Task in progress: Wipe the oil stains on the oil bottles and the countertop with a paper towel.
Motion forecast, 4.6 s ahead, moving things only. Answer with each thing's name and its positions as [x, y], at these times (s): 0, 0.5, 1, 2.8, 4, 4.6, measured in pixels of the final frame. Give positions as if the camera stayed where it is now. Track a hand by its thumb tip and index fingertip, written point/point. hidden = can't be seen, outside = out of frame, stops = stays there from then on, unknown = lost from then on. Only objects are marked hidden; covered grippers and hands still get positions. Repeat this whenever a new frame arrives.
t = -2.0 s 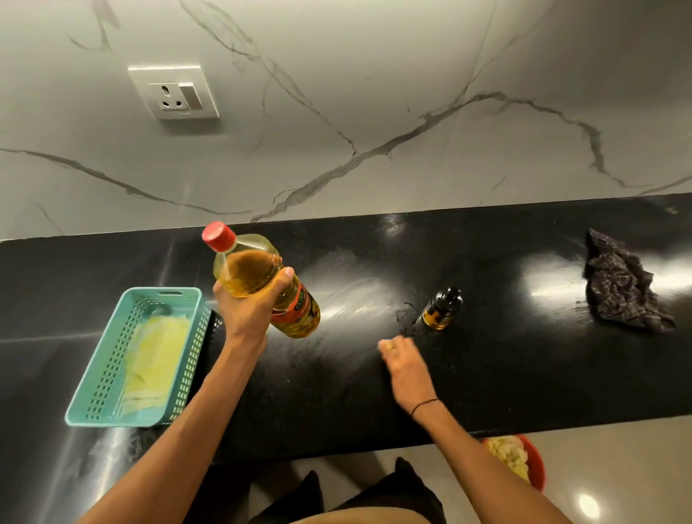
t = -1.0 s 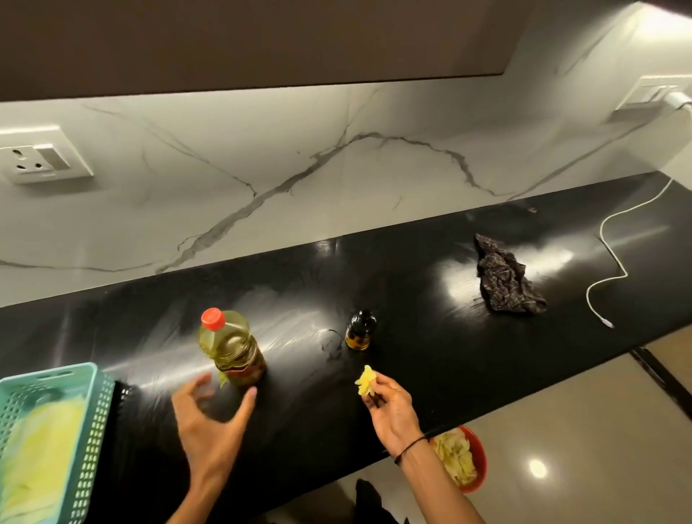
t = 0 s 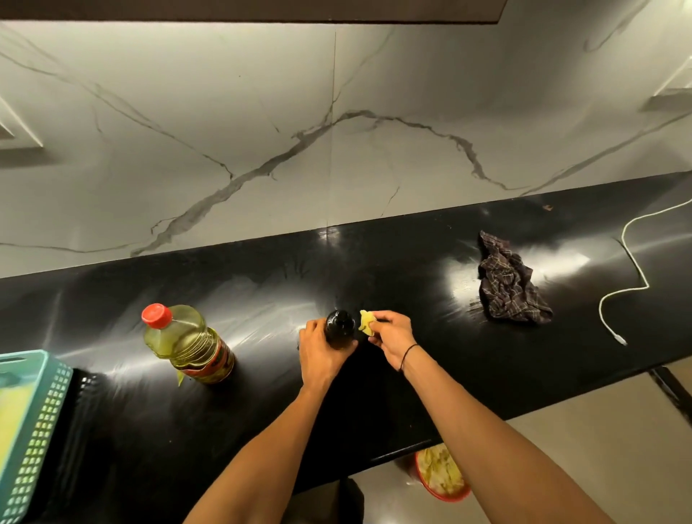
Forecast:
small dark oil bottle: [339, 328] [341, 318] [342, 337] [313, 280] [309, 309] [310, 302]
crumpled yellowish paper towel: [367, 322] [342, 298] hidden [329, 306] [333, 291] [298, 319]
left hand: [357, 344]/[338, 326] [358, 333]/[342, 316] [358, 339]/[346, 315] [332, 296]/[325, 302] [336, 352]/[329, 330] [347, 333]/[337, 331]
right hand: [369, 329]/[365, 316] [349, 303]/[341, 306] [325, 320]/[316, 316] [334, 320]/[328, 308] [332, 290]/[322, 278] [297, 390]/[307, 347]

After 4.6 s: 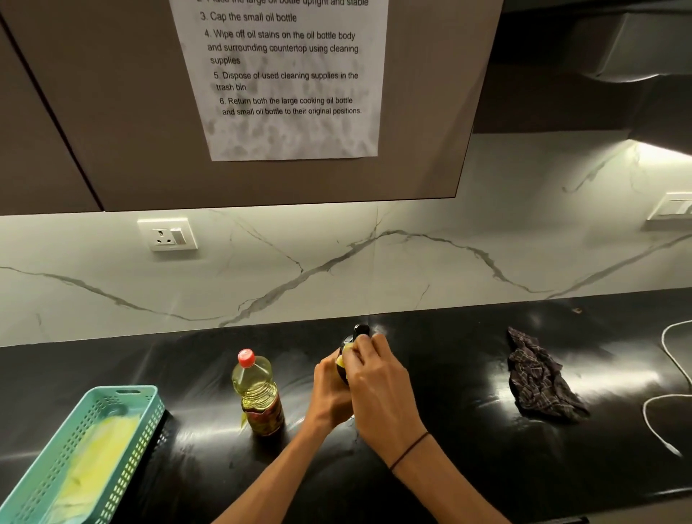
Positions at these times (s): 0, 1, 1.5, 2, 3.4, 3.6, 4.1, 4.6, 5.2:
small dark oil bottle: [351, 348] [356, 355] [364, 364] [353, 362] [355, 351] [352, 350] [342, 341] [333, 323] [333, 309]
crumpled yellowish paper towel: [343, 358] [352, 311] [344, 354] [338, 333] [376, 356] [372, 364] [363, 383] [345, 372] [366, 354]
left hand: [375, 375]/[368, 366] [378, 381]/[366, 362] [382, 397]/[380, 375] [375, 391]/[372, 373] [373, 385]/[373, 346] [382, 378]/[375, 330] [368, 358]/[359, 332] [359, 334]/[355, 313] [360, 322]/[352, 302]
right hand: [338, 410]/[347, 378] [350, 301]/[354, 303] [347, 337]/[336, 343] [355, 330]/[347, 329] [377, 345]/[375, 349] [375, 345]/[368, 349] [361, 376]/[350, 375] [341, 367]/[339, 365] [373, 350]/[373, 333]

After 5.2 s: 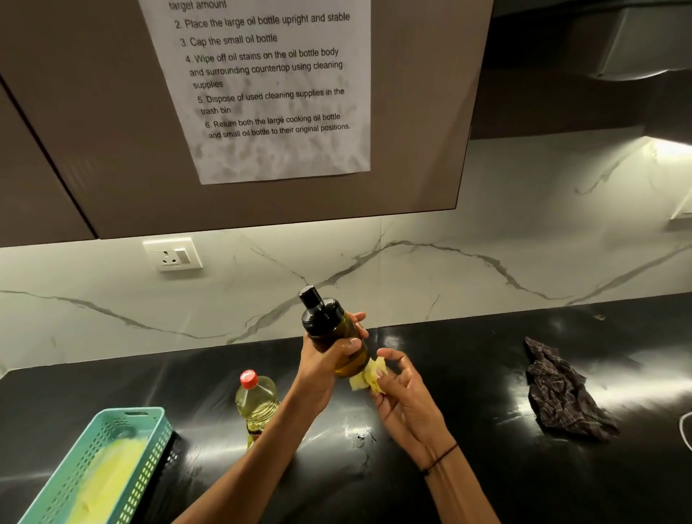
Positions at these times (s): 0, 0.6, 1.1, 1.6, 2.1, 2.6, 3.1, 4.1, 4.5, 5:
small dark oil bottle: [332, 330] [339, 331] [343, 334] [338, 326] [343, 328] [347, 328] [346, 326] [340, 331] [324, 348] [306, 368]
crumpled yellowish paper towel: [369, 375] [380, 347] [381, 345] [376, 363] [380, 350] hidden hidden hidden [389, 401] [393, 380]
left hand: [360, 343]/[352, 321] [368, 341]/[360, 321] [375, 345]/[365, 327] [370, 335]/[358, 315] [378, 341]/[370, 319] [381, 346]/[371, 319] [380, 344]/[374, 316] [371, 347]/[362, 320] [351, 356]/[342, 343] [335, 375]/[323, 359]
right hand: [375, 371]/[376, 353] [373, 360]/[363, 355] [368, 365]/[360, 352] [422, 358]/[378, 348] [421, 353]/[371, 346] [413, 352]/[362, 347] [408, 349]/[354, 349] [390, 351]/[342, 354] [394, 409]/[388, 393] [398, 392]/[397, 381]

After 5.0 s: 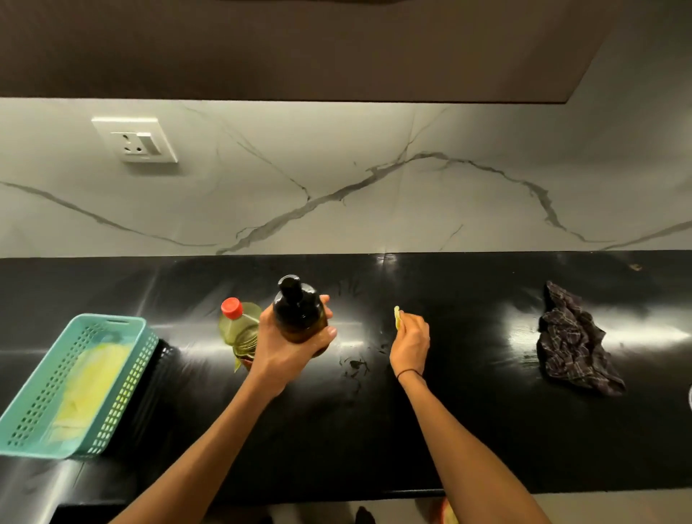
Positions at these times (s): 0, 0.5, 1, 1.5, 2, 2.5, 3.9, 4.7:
small dark oil bottle: [298, 311] [285, 323] [296, 324] [310, 326] [322, 328] [325, 335] [326, 344] [348, 345]
crumpled yellowish paper towel: [397, 317] [372, 296] [367, 328] [351, 331] [433, 324] [329, 402] [404, 387] [391, 397]
left hand: [334, 325]/[321, 301] [326, 339]/[318, 317] [336, 338]/[329, 316] [353, 344]/[344, 317] [366, 350]/[361, 319] [368, 357]/[361, 325] [358, 360]/[343, 337] [372, 366]/[355, 346]
right hand: [400, 329]/[401, 317] [351, 315]/[365, 295] [353, 365]/[362, 335] [328, 370]/[345, 341] [415, 347]/[431, 327] [329, 454]/[326, 410] [370, 412]/[395, 393] [402, 401]/[399, 388]

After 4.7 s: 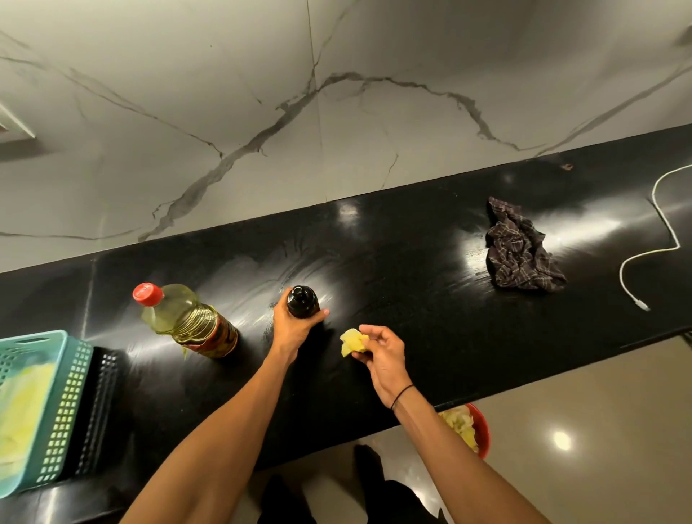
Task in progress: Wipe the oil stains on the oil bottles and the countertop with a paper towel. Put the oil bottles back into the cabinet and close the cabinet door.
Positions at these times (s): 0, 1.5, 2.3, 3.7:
crumpled yellowish paper towel: [353, 342] [432, 322] [549, 457] hidden
left hand: [329, 317]/[309, 302] [427, 321]/[430, 318] [524, 447]/[524, 440] [377, 300]/[379, 292]
right hand: [364, 343]/[360, 332] [431, 320]/[432, 322] [548, 463]/[553, 464] [396, 318]/[391, 320]

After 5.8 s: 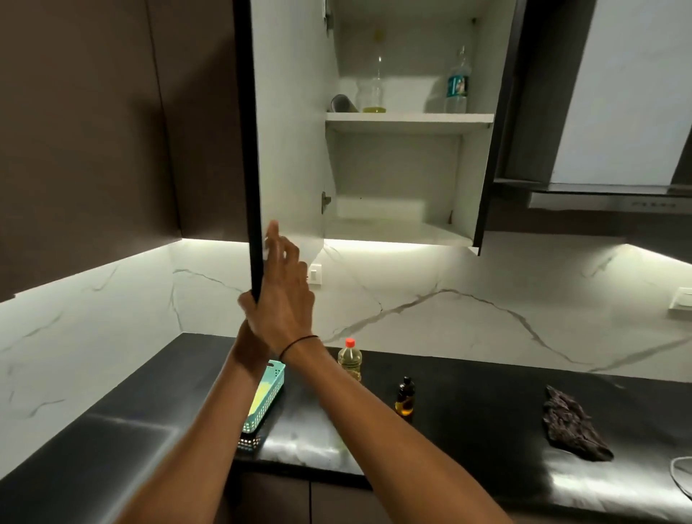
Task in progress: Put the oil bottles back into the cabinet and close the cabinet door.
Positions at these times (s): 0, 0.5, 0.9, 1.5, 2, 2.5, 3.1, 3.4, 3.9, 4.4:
large oil bottle with red cap: [350, 363] [350, 363] [350, 363] [350, 363] [351, 366] [366, 297] [375, 187] [374, 189] [368, 187] [370, 181]
brown cabinet door with white inside: [283, 135] [249, 144] [276, 170] stops
right hand: [245, 298]/[276, 223] [184, 287]/[218, 225] [267, 272]/[278, 246] [349, 341]/[344, 328] [350, 352]/[347, 343] [360, 273]/[362, 266] [373, 138]/[377, 136] [382, 169]/[390, 163] [360, 214]/[376, 205] [376, 202]/[383, 201]

